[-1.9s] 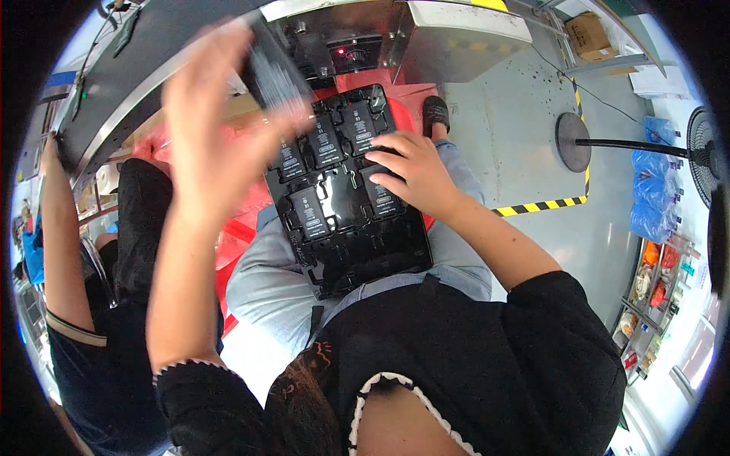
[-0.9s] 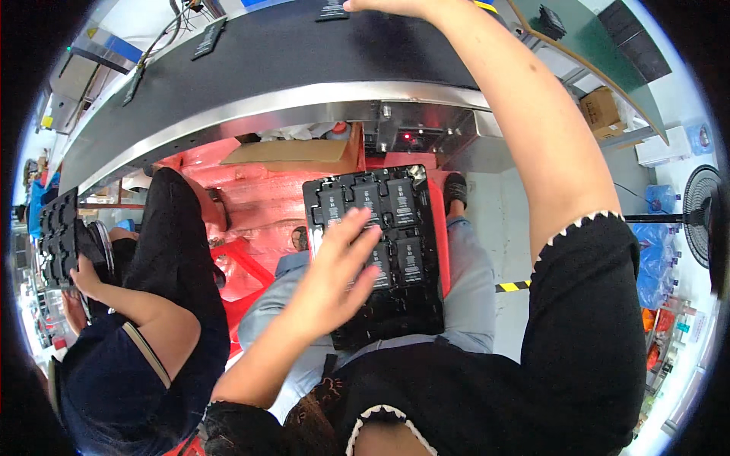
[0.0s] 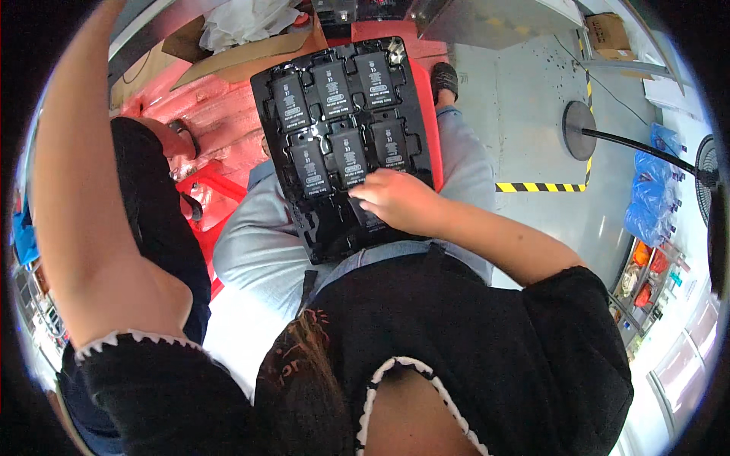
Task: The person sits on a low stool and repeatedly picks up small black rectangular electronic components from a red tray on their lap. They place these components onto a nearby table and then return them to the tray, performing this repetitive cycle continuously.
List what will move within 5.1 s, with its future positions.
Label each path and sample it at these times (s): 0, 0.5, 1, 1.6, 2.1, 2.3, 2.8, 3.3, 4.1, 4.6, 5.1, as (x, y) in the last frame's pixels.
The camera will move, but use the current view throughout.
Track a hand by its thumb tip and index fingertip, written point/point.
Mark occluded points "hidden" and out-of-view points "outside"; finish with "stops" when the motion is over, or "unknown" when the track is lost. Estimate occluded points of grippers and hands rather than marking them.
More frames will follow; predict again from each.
black phone battery: (367, 210) (366, 226) (367, 223) (367, 223) (367, 223) (367, 223) hidden hidden hidden hidden hidden
black phone battery: (232, 210) (322, 238) (332, 231) (332, 231) (332, 231) (332, 231) hidden hidden hidden hidden hidden
black phone battery: hidden hidden hidden (231, 127) (405, 214) (404, 212) (410, 217) hidden hidden hidden hidden
black molded plastic tray: hidden hidden hidden hidden (135, 49) (171, 55) (299, 194) (354, 148) stops
right hand: (367, 209)/(357, 198) (367, 202)/(364, 180) unknown

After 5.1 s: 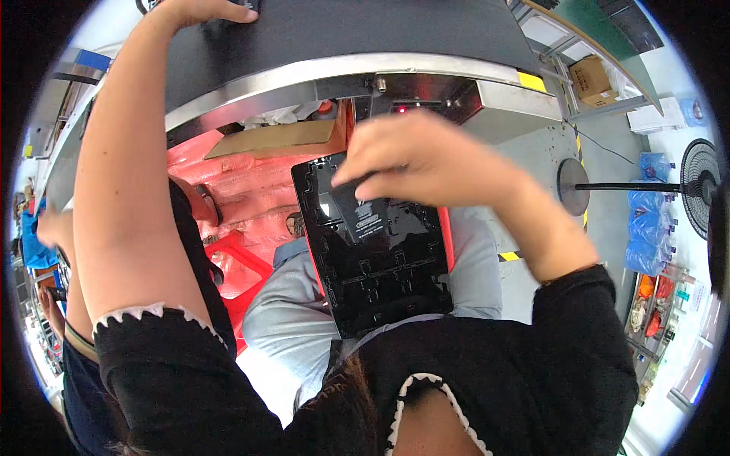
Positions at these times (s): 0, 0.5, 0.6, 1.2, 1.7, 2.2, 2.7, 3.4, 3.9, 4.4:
black phone battery: (362, 209) (365, 187) stops
black phone battery: (245, 6) (322, 175) (333, 203) (318, 197) stops
black phone battery: (85, 113) (85, 113) (85, 113) (85, 113) (85, 113) (240, 126) (396, 172) stops
black phone battery: hidden (101, 99) (101, 99) (101, 99) (101, 99) (101, 99) (101, 99) outside (408, 231) (373, 247)
black phone battery: hidden hidden hidden (81, 124) (81, 124) (81, 124) (81, 124) (81, 124) (199, 189) (335, 252)
left hand: (237, 25)/outside (310, 205)/(318, 109) (325, 227)/(329, 155) (342, 208)/(322, 170) (379, 218)/(364, 183) (371, 211)/(361, 162) (386, 213)/(386, 172) (287, 57)/(279, 12) outside (338, 276)/(328, 228)
right hand: (362, 187)/(342, 175) (366, 202)/(355, 175) (374, 209)/(364, 183) (359, 191)/(343, 160) outside outside (390, 171)/(379, 152) outside (406, 225)/(386, 202) (384, 226)/(383, 203)

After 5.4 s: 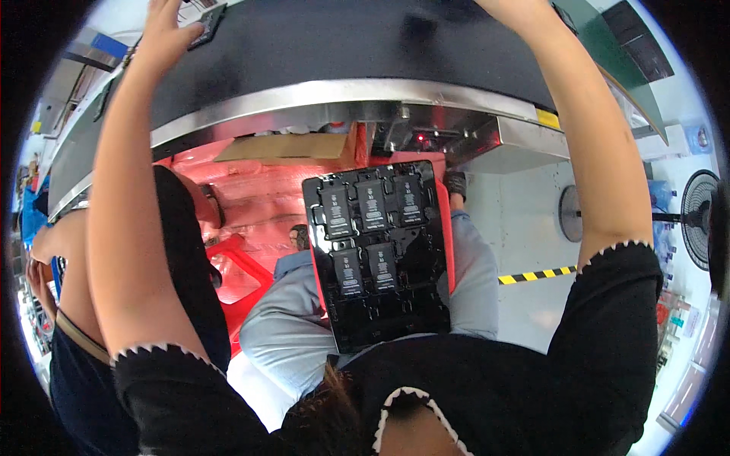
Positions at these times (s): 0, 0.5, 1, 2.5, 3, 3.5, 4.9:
black phone battery: (206, 27) (257, 51) (346, 106) (359, 321) stops
black phone battery: (103, 100) (103, 100) (103, 100) outside (438, 311) (425, 311) (423, 315)
black molded plastic tray: hidden hidden (109, 329) (109, 329) hidden hidden (332, 207)
left hand: (218, 12)/outside (279, 23)/outside (342, 157)/(340, 75) (230, 118)/(226, 79) unknown
right hand: outside (416, 247)/(411, 228) (410, 268)/(413, 239) outside (435, 306)/(429, 292) (423, 306)/(422, 288) (373, 258)/(358, 234)

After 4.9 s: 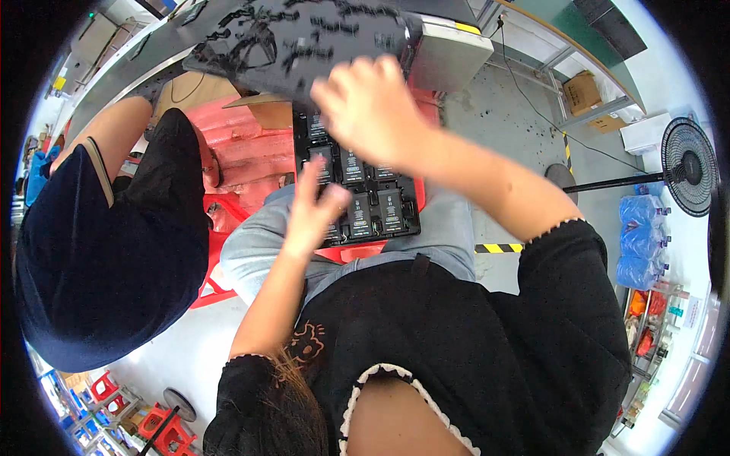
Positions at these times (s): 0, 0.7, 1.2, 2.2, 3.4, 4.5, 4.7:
black molded plastic tray: (302, 46) (356, 168) stops
black phone battery: (194, 13) (194, 13) (194, 13) outside (345, 113) stops
black phone battery: (139, 47) (139, 47) (139, 47) outside (313, 120) stops
black phone battery: hidden hidden (147, 36) (147, 36) (147, 36) (376, 119) (376, 119)
black phone battery: hidden hidden hidden (155, 28) (155, 28) outside outside
left hand: (343, 192)/(318, 160) (304, 163)/(299, 154) (307, 166)/(303, 154) outside (324, 144)/(326, 116) outside outside
right hand: (335, 117)/(323, 91) (369, 186)/(376, 160) (400, 164)/(400, 159) outside outside (371, 118)/(367, 101) (368, 143)/(365, 121)

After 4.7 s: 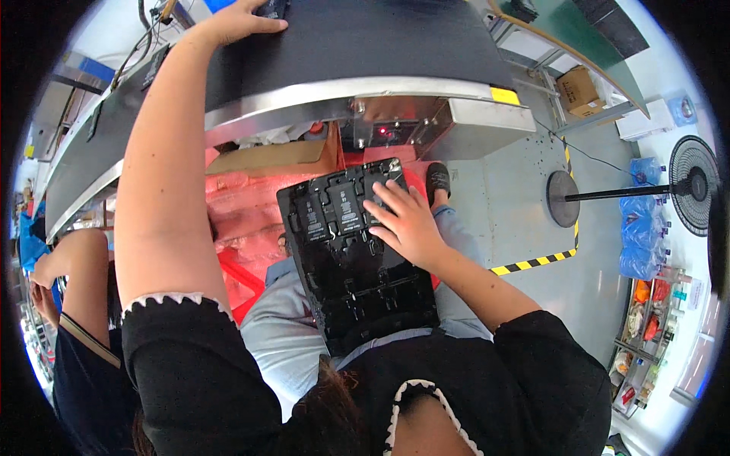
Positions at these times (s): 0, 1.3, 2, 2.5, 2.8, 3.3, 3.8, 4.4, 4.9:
black phone battery: (271, 9) (338, 177) (332, 275) stops
black phone battery: (154, 66) (154, 66) (356, 193) (361, 264) stops
black phone battery: (94, 121) (94, 121) (190, 44) (290, 8) outside (372, 111) (394, 250) stops
black phone battery: hidden (96, 120) (96, 120) (96, 120) (96, 120) (159, 95) (275, 77) (344, 313) (345, 327)
black phone battery: hidden hidden hidden hidden (129, 82) (129, 82) (129, 82) (129, 82) (220, 28)
left hand: (272, 25)/outside (341, 221)/(335, 133) (340, 300)/(331, 259) (356, 288)/(346, 253) (359, 292)/(356, 252) (244, 41)/(240, 0) (287, 107)/(281, 35) (347, 338)/(345, 306) (341, 312)/(339, 306)
right hand: (374, 228)/(368, 202) (416, 111)/(435, 54) (368, 209)/(328, 150) (371, 175)/(352, 153) (351, 3)/outside (405, 134)/(345, 66) (405, 265)/(391, 233) (401, 243)/(386, 224) (393, 136)/(383, 119)

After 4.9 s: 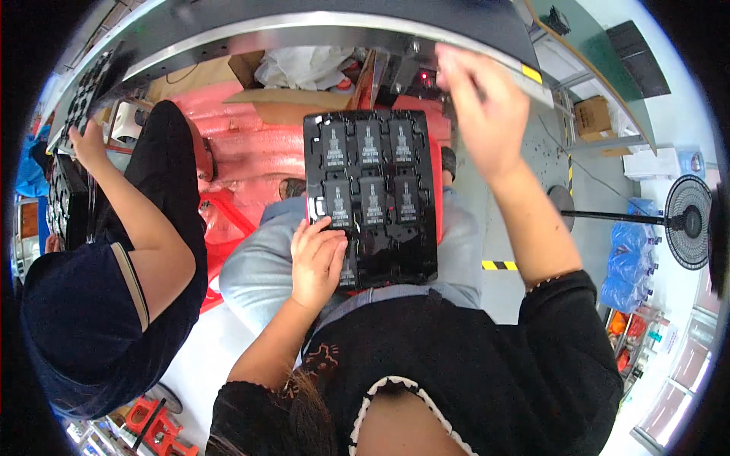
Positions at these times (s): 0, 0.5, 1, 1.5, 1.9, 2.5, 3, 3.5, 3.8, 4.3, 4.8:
black phone battery: outside outside (431, 189) (412, 256) (409, 253) (409, 253) (409, 253) hidden hidden hidden hidden
black phone battery: hidden outside (309, 61) (356, 182) (383, 255) (371, 253) (373, 251) hidden hidden hidden hidden
black molded plastic tray: (89, 97) (89, 97) (89, 97) (89, 97) (89, 97) (89, 97) (329, 28) (331, 161) (344, 228) (368, 192) (372, 195)
left hand: (342, 247)/(342, 239) (247, 8)/outside unknown
right hand: (447, 65)/(440, 52) outside (447, 173)/(432, 150) (410, 257)/(410, 229) (421, 247)/(429, 220) (389, 172)/(397, 134) (380, 96)/(354, 71) (328, 343)/(308, 327) (346, 251)/(343, 221) (373, 194)/(380, 159) (379, 205)/(387, 169)

